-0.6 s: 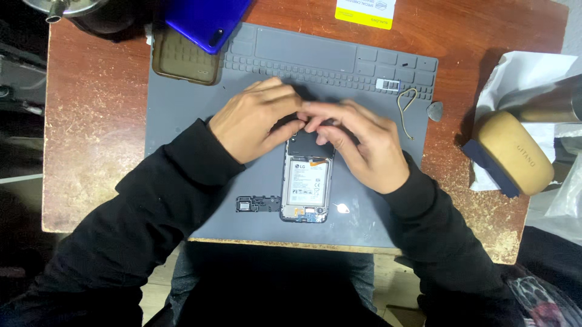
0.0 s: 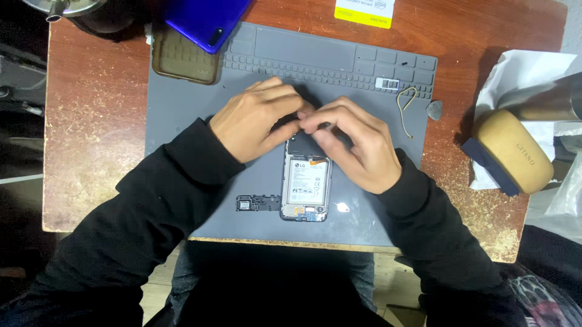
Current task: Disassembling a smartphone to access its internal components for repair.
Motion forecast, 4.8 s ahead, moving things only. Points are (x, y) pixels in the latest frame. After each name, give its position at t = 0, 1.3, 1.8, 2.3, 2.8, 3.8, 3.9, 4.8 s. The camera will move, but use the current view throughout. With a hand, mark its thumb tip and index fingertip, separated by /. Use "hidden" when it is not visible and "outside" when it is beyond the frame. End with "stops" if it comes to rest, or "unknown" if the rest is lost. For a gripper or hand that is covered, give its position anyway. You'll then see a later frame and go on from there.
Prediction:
left hand: (302, 123)/(299, 125) (308, 125)/(307, 119) (304, 124)/(300, 121) (305, 124)/(303, 121) (303, 134)/(304, 122) (311, 156)/(313, 121) (310, 156)/(315, 120) (311, 131)/(314, 121)
right hand: (321, 129)/(306, 122) (313, 131)/(302, 123) (320, 122)/(301, 108) (327, 122)/(307, 115) (328, 122)/(307, 101) (357, 101)/(343, 99) (356, 102)/(344, 102) (365, 94)/(352, 94)

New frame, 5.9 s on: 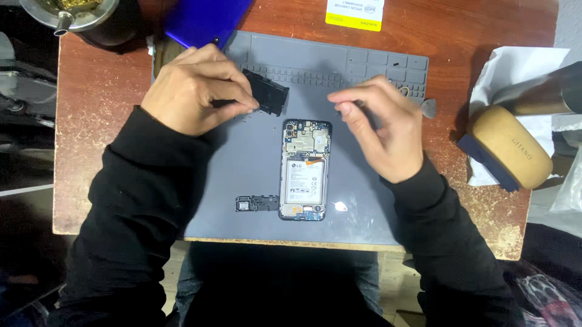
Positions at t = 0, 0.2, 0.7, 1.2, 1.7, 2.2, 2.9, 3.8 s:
black plastic motherboard cover: (265, 92) (268, 91) (266, 92) (268, 92) (319, 132) (360, 147) (351, 148) (351, 148)
thin black pry tool: (349, 105) hidden hidden hidden (374, 131) (403, 139) hidden hidden
left hand: (258, 108)/(254, 105) (261, 102)/(251, 96) (262, 99)/(257, 102) (264, 96)/(257, 94) (311, 146)/(310, 146) (275, 198)/(272, 182) (251, 216)/(251, 210) (246, 228)/(247, 220)
right hand: (343, 102)/(335, 99) (319, 105)/(299, 99) (317, 103)/(287, 95) (315, 95)/(298, 88) (352, 125)/(339, 104) (386, 133)/(375, 131) (385, 167)/(377, 150) (354, 189)/(351, 177)

